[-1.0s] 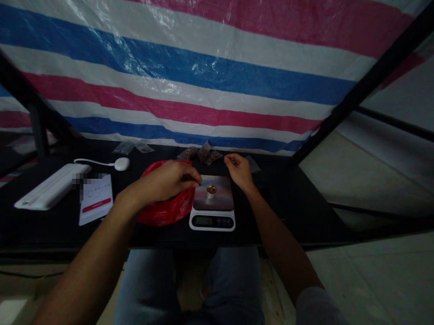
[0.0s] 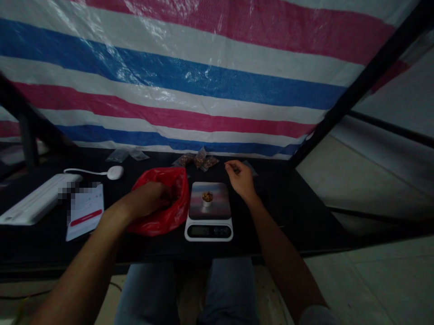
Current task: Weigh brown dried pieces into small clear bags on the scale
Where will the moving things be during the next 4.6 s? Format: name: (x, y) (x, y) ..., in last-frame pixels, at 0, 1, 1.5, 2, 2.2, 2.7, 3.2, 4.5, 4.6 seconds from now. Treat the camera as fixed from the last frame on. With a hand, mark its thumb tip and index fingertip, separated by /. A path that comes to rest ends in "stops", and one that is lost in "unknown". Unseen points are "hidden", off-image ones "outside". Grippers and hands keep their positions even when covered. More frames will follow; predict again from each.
left hand: (167, 201)/(173, 203) (165, 202)/(172, 200) (177, 188)/(182, 186) (209, 194)/(214, 199) (208, 195)/(214, 200) (206, 195)/(217, 194) (198, 195)/(209, 191) (197, 197)/(203, 191) (196, 197)/(202, 191)
right hand: (227, 164)/(224, 165) (225, 167)/(223, 169) (223, 169)/(221, 170) (223, 169)/(221, 170) (223, 169)/(221, 171) (217, 201)/(217, 200) (212, 192)/(211, 191) (212, 184)/(217, 191) (213, 180)/(219, 189)

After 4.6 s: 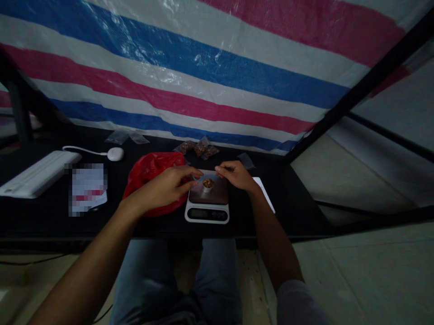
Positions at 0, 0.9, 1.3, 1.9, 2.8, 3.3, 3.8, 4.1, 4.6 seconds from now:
small clear plastic cup: (207, 186) (207, 186) (207, 186) (207, 186) (213, 165) (219, 163) (215, 185) stops
small clear zip bag: (245, 161) (241, 155) (212, 156) (204, 180) (202, 174) (197, 168) (189, 173) (193, 173) (198, 174)
left hand: (199, 183)/(204, 178) (194, 185)/(200, 181) (208, 181)/(211, 151) (198, 185)/(199, 167) (216, 178)/(209, 152) (207, 172)/(200, 147) (201, 175)/(192, 156) (195, 170)/(196, 156) (203, 177)/(196, 152)
right hand: (214, 168)/(218, 178) (240, 162)/(246, 155) (216, 169)/(216, 153) (214, 189)/(210, 176) (214, 173)/(204, 164) (220, 172)/(212, 158) (259, 188)/(263, 189) (263, 204)/(275, 206) (262, 203)/(275, 205)

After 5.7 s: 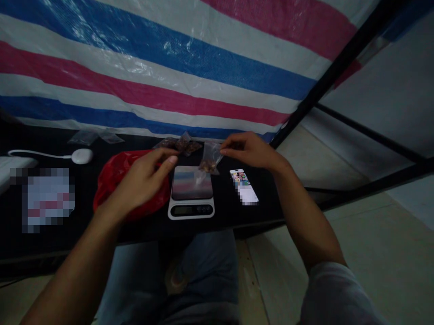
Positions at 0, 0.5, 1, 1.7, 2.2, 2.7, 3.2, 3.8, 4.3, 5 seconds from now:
left hand: (176, 159)/(179, 155) (147, 185)/(159, 186) (152, 176)/(157, 173) (145, 180)/(156, 180) (147, 176)/(152, 179) (179, 165)/(184, 163) (200, 173)/(202, 178) (204, 174)/(207, 178) (196, 169)/(201, 171) (149, 184)/(162, 185)
right hand: (219, 153)/(219, 154) (223, 158)/(219, 156) (251, 169)/(248, 172) (251, 190)/(249, 180) (253, 192)/(249, 181) (252, 195)/(249, 181) (255, 195)/(250, 182) (252, 185)/(249, 183) (247, 183)/(249, 185) (248, 178)/(249, 185)

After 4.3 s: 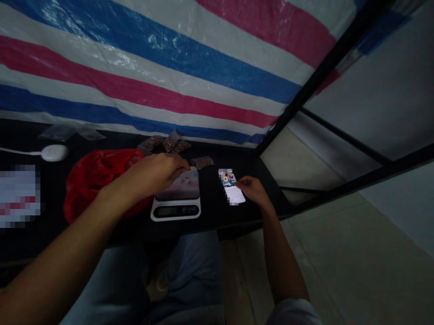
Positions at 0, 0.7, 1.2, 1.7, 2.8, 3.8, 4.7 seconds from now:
red plastic bag: (104, 184) (104, 184) (104, 184) (104, 184) (104, 184) (104, 184) (83, 187)
left hand: (181, 168)/(187, 171) (130, 183)/(145, 185) (133, 184)/(147, 185) (133, 185)/(148, 187) (137, 173)/(146, 173) (173, 167)/(184, 170) (70, 136)/(81, 137)
right hand: (235, 183)/(237, 185) (236, 178)/(237, 185) (238, 191)/(236, 182) (237, 191)/(236, 182) (239, 193)/(234, 188) (246, 189)/(243, 184) (149, 196)/(143, 199)

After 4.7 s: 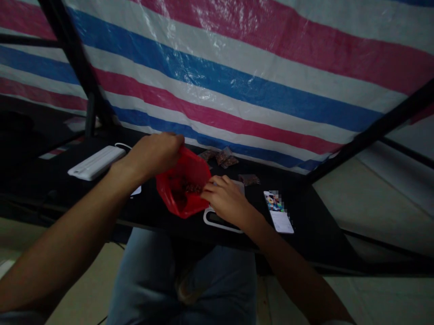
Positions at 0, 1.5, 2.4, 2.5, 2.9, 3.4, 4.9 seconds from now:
red plastic bag: (183, 183) (169, 183) (174, 188) stops
left hand: (175, 147)/(176, 147) (175, 208)/(186, 217) (186, 201)/(193, 202) (187, 202)/(192, 205) (191, 195)/(191, 197) (197, 195)/(199, 198) (238, 183)/(239, 186)
right hand: (209, 200)/(203, 201) (181, 193)/(177, 191) (217, 179)/(213, 176) (229, 181)/(224, 177) (238, 189)/(233, 186) (240, 193)/(234, 189) (270, 212)/(283, 208)

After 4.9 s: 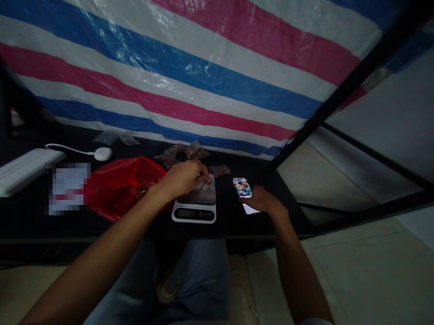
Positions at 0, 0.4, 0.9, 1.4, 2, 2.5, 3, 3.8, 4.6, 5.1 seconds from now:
pinch of brown dried pieces: hidden hidden hidden hidden (189, 167) (205, 177) (205, 180) hidden hidden hidden
left hand: (204, 175)/(207, 178) (140, 184)/(153, 188) (145, 193)/(152, 191) unknown
right hand: (239, 199)/(251, 193) (214, 184)/(210, 184) (159, 183)/(156, 188) (165, 183)/(160, 188) (187, 173)/(181, 171) (205, 181)/(200, 179) (207, 182)/(203, 180) (211, 191)/(209, 192) (218, 187)/(214, 187) (215, 179)/(211, 181)

